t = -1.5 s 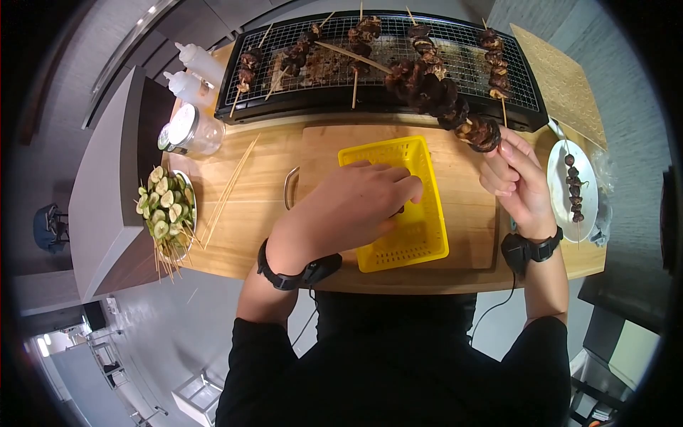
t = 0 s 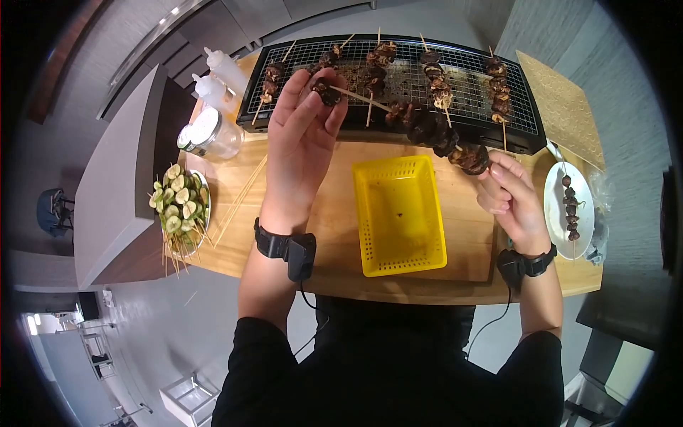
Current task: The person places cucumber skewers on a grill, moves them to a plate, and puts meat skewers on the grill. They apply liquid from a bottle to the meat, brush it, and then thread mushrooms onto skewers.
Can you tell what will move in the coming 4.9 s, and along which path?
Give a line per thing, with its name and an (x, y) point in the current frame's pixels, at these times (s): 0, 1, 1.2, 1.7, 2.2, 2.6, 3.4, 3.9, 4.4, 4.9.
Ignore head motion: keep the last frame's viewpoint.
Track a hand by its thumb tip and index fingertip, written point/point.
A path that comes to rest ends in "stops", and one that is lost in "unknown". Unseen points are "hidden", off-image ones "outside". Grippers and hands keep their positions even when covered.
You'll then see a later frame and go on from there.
mushroom skewer: (429, 128) (429, 132) (429, 132) (429, 132) (428, 136) (425, 139) (420, 145) (428, 143) (596, 191) (578, 219)
dark mushroom piece: (327, 92) (333, 95) (336, 95) (329, 93) (350, 104) (366, 112) (373, 119) (383, 119) (583, 137) (568, 182)
left hand: (312, 97)/(307, 70) (326, 110)/(310, 73) (330, 111)/(313, 73) (332, 110)/(304, 73) (355, 122)/(327, 78) (370, 130)/(346, 86) (372, 129)/(355, 89) (376, 126)/(370, 87) (365, 113)/(373, 103) (354, 109)/(361, 108)
right hand: (495, 166)/(482, 174) (492, 167)/(480, 176) (492, 167)/(481, 176) (490, 167)/(479, 175) (490, 168)/(478, 175) (489, 169)/(478, 177) (479, 177)/(470, 184) (485, 173)/(477, 178) (592, 239)/(587, 239) (575, 257)/(575, 256)

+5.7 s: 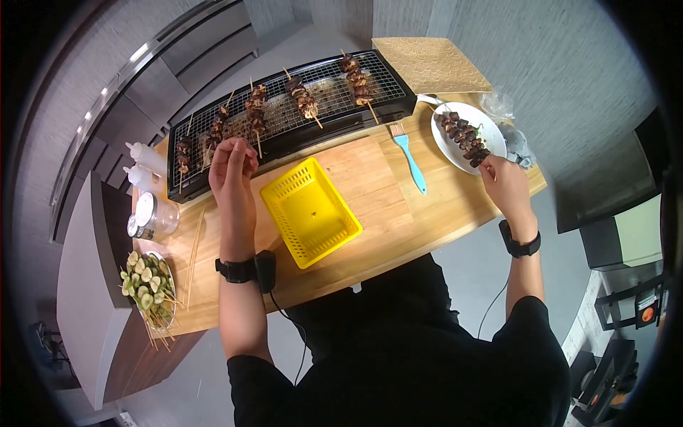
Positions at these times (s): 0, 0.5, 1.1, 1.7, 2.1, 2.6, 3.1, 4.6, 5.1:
left hand: (239, 145)/(242, 144) (238, 145)/(243, 145) (242, 144)/(246, 145) (262, 147)/(259, 147) (270, 149)/(269, 151) (254, 145)/(265, 151) stops
right hand: (486, 167)/(487, 169) (485, 168)/(487, 170) (460, 140)/(455, 142) (352, 138)/(360, 155) (349, 144)/(359, 159) (350, 143)/(358, 159) unknown

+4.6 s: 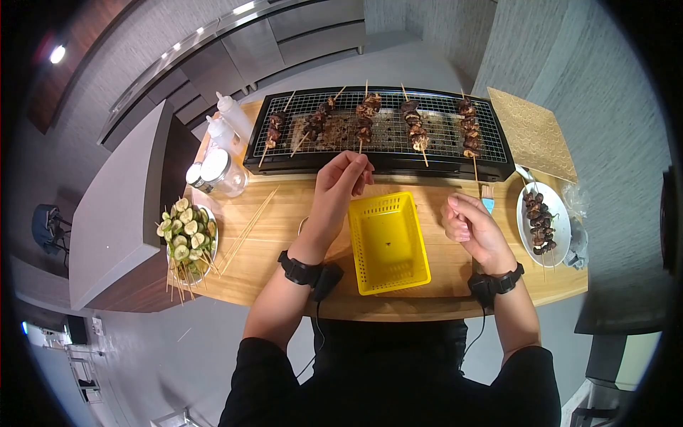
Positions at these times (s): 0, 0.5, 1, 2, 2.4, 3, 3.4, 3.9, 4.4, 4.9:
left hand: (362, 158)/(368, 170) (363, 159)/(367, 171) (362, 158)/(369, 170) (352, 159)/(361, 158) (342, 149)/(352, 159) (335, 146)/(349, 162) (340, 146)/(352, 163) (262, 147)/(272, 163) (232, 157)/(243, 174) (248, 155)/(261, 181)

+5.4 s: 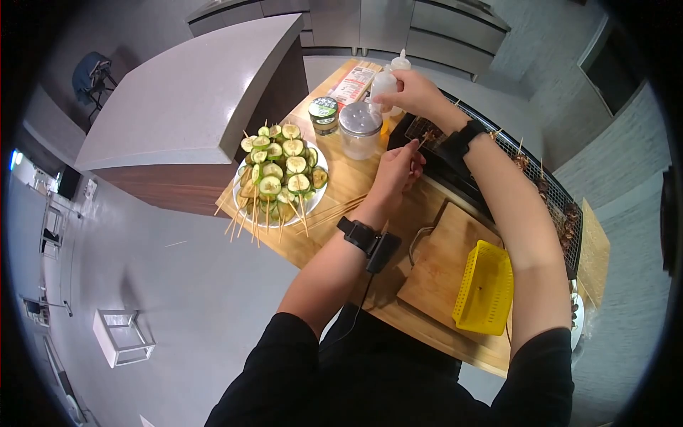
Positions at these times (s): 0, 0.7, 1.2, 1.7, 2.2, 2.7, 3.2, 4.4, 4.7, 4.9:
squeeze bottle of yellow oil: (384, 93) (500, 87) (499, 140) (484, 123) (478, 128) (480, 129) (481, 136) (525, 172) (526, 153) (525, 168)
short meat skewer: (427, 132) (438, 125) (439, 126) (438, 127) (437, 123) (439, 125) stops
meat skewer: (477, 149) (477, 149) (477, 149) (477, 149) (477, 149) (477, 149) (477, 149) (493, 151) stops
left hand: (417, 140)/(420, 161) (428, 146)/(430, 165) (428, 147)/(429, 165) (428, 146)/(430, 164) (426, 146)/(430, 164) (426, 147)/(430, 166) (429, 145)/(432, 166) (473, 178)/(479, 199) stops
right hand: (374, 100)/(391, 88) (494, 64)/(485, 59) (484, 155)/(483, 132) (479, 139)/(479, 115) (478, 147)/(479, 124) (481, 149)/(480, 126) (482, 156)/(478, 134) (522, 192)/(523, 168) (525, 168)/(527, 148) (523, 189)/(524, 170)

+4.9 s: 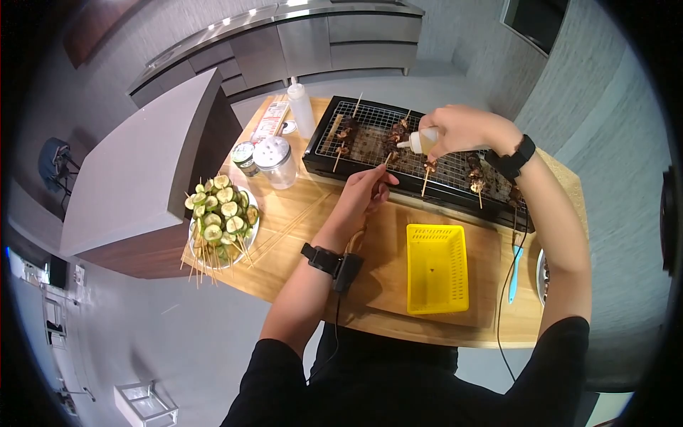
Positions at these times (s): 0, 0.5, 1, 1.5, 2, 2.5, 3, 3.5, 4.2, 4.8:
squeeze bottle of yellow oil: (430, 139) (436, 130) (441, 114) (440, 132) (420, 131) (414, 133) (424, 131) (480, 130) (476, 165) (470, 162)
meat skewer: (397, 137) (396, 137) (396, 136) (388, 133) (380, 134) stops
meat skewer: (430, 161) (430, 161) (430, 161) (430, 161) (430, 161) (430, 161) (430, 161) (430, 161) (437, 149) (434, 148)
left hand: (382, 166)/(394, 184) (382, 165)/(393, 182) (382, 165)/(391, 181) (376, 163)/(387, 180) (375, 164)/(377, 181) (373, 164)/(368, 183) (371, 162)/(367, 185) (403, 189)/(407, 212) (434, 184)/(435, 206) (431, 184)/(429, 206)
right hand: (435, 160)/(433, 141) (440, 149)/(439, 129) (442, 132)/(442, 110) (439, 152)/(436, 130) (422, 148)/(421, 128) (418, 153)/(411, 132) (423, 151)/(420, 133) (475, 147)/(476, 127) (480, 181)/(479, 164) (473, 179)/(469, 159)

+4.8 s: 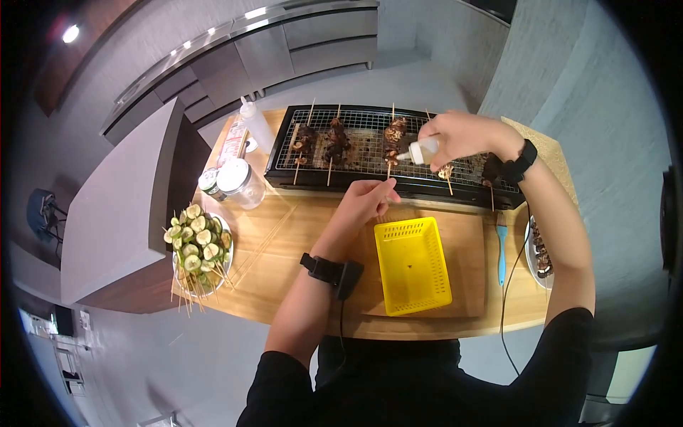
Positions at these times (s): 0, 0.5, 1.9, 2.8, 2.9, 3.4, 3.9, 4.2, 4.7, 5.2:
squeeze bottle of yellow oil: (431, 149) (434, 122) (435, 147) (494, 164) (494, 168) (478, 132) (478, 138) (486, 135) (492, 166) (477, 135)
meat skewer: (444, 169) (444, 169) (444, 169) (444, 169) (444, 169) (445, 152) (445, 153) (447, 150) (442, 155) (440, 151)
left hand: (393, 180)/(396, 202) (391, 182)/(395, 202) (391, 182)/(395, 202) (433, 194)/(413, 204) (446, 199)/(427, 203) (456, 182)/(447, 193) (456, 185)/(446, 193) (452, 181)/(447, 191) (450, 188)/(443, 198) (464, 194)/(450, 205)
right hand: (437, 166)/(430, 146) (434, 141)/(433, 122) (437, 168)/(433, 149) (495, 184)/(492, 166) (496, 189)/(493, 170) (483, 148)/(482, 132) (482, 156)/(479, 139) (488, 151)/(485, 133) (496, 187)/(492, 168) (480, 153)/(478, 133)

